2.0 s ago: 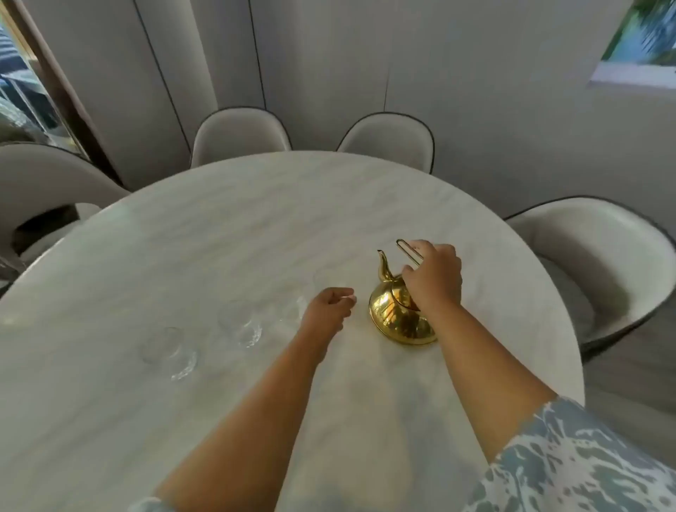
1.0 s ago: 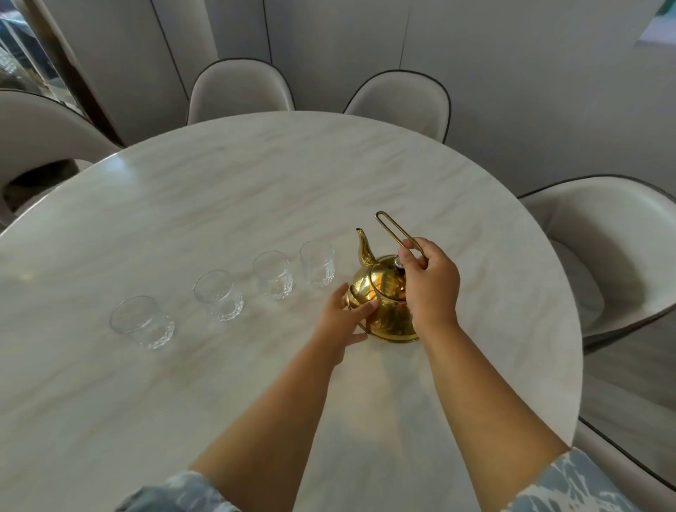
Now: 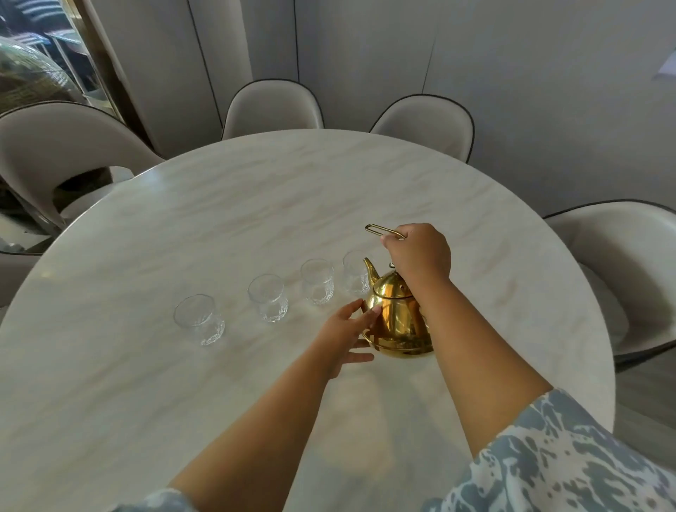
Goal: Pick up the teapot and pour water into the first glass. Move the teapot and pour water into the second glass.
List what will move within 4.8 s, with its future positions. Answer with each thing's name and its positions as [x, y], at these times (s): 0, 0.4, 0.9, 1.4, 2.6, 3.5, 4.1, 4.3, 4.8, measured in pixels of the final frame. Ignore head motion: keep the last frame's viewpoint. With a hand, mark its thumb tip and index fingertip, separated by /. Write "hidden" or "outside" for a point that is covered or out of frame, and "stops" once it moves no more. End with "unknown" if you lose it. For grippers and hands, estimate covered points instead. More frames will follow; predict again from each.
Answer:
gold metal teapot: [398, 315] [395, 314] [401, 310] [405, 307] [405, 307] [405, 315] [380, 317] [368, 315] [363, 314]
left hand: [381, 310]/[365, 304] [379, 308]/[367, 296] [383, 304]/[372, 294] [386, 301]/[376, 294] [386, 301]/[378, 295] [386, 308]/[376, 296] [363, 312]/[351, 299] [349, 311]/[341, 300] [341, 310]/[335, 302]
right hand: [390, 234]/[389, 242] [386, 231]/[381, 230] [388, 225]/[385, 221] [390, 221]/[385, 219] [388, 218]/[382, 217] [397, 228]/[390, 224] [371, 230]/[365, 223] [351, 227]/[346, 221] [337, 228]/[331, 225]

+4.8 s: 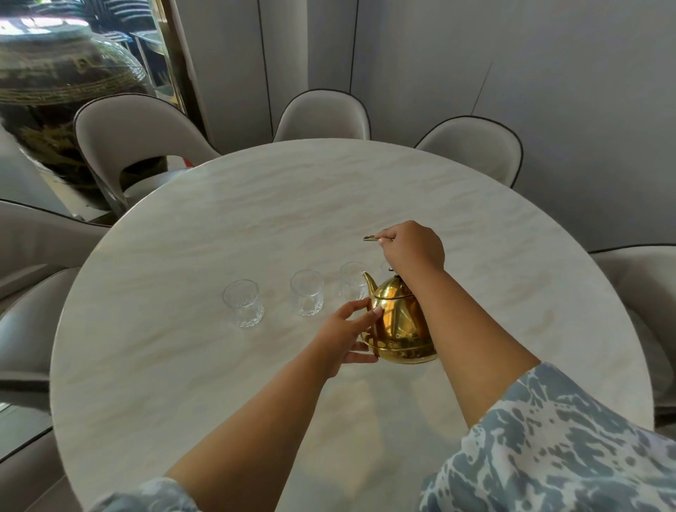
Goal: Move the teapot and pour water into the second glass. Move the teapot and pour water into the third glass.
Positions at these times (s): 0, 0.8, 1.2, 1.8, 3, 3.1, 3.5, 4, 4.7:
gold metal teapot: [401, 319] [399, 317] [400, 317] [400, 316] [402, 320] [401, 324] [385, 330] [354, 328] [350, 326]
left hand: [382, 312]/[374, 305] [380, 310]/[373, 303] [379, 309]/[374, 304] [380, 308]/[374, 303] [381, 311]/[374, 304] [381, 316]/[372, 305] [368, 327]/[356, 310] [335, 323]/[327, 314] [327, 321]/[323, 316]
right hand: [387, 234]/[380, 232] [386, 233]/[377, 228] [388, 233]/[378, 229] [386, 233]/[375, 231] [390, 235]/[381, 232] [392, 239]/[386, 234] [381, 249]/[376, 240] [331, 243]/[327, 238] [319, 242]/[314, 240]

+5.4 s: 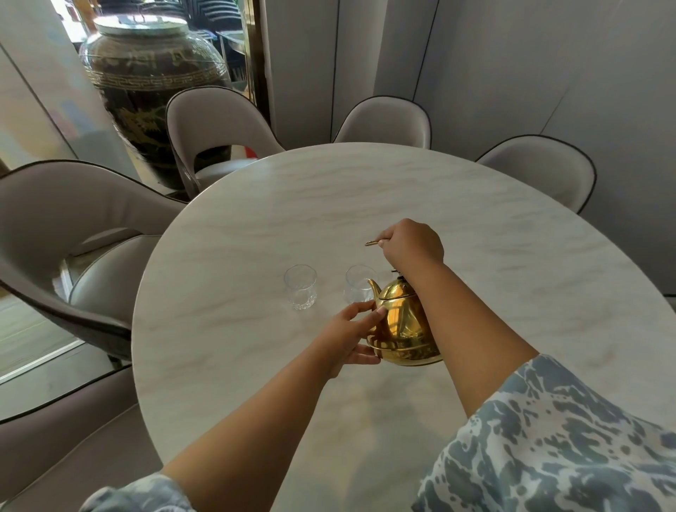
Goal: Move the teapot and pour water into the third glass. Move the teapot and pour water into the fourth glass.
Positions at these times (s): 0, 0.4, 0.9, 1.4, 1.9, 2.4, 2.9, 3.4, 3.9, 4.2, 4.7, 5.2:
gold metal teapot: [406, 321] [406, 320] [408, 320] [406, 318] [399, 332] [353, 324] [340, 317] [343, 318] [344, 314] stops
left hand: [385, 312]/[379, 307] [386, 310]/[379, 307] [386, 309]/[380, 306] [385, 307]/[380, 304] [381, 323]/[372, 309] [333, 316]/[327, 304] [314, 307]/[312, 302] [315, 307]/[314, 304] [316, 305]/[315, 303] stops
right hand: [391, 238]/[379, 235] [391, 236]/[380, 236] [391, 235]/[382, 236] [391, 234]/[382, 236] [399, 250]/[395, 243] [344, 241]/[339, 235] [320, 234]/[312, 232] [319, 236]/[311, 235] [317, 233]/[307, 233] stops

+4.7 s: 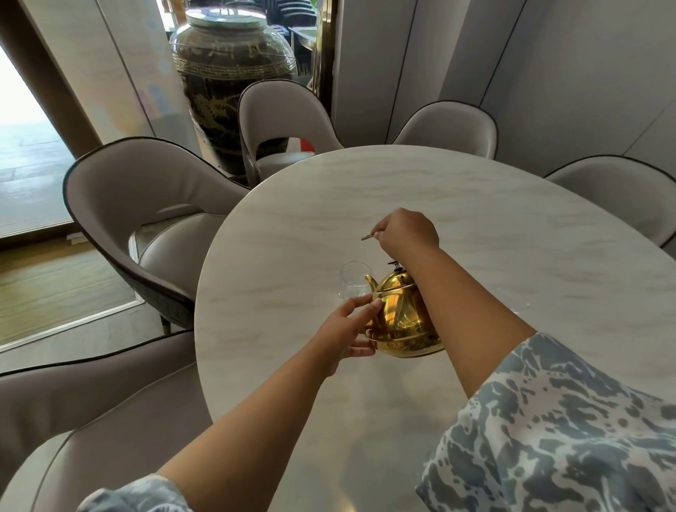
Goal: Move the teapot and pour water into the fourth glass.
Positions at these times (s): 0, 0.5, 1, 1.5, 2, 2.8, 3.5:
gold metal teapot: [406, 314] [405, 313] [406, 313] [404, 315] [413, 336] [552, 382] [601, 373]
left hand: [380, 301]/[375, 299] [379, 299]/[376, 299] [381, 299]/[378, 299] [379, 303]/[375, 299] [383, 312]/[375, 301] [514, 353]/[500, 343] [577, 364]/[550, 344]
right hand: [384, 229]/[376, 229] [381, 230]/[376, 232] [382, 231]/[379, 231] [386, 231]/[379, 231] [430, 271]/[427, 256] [610, 326]/[601, 331] [651, 339]/[649, 347]

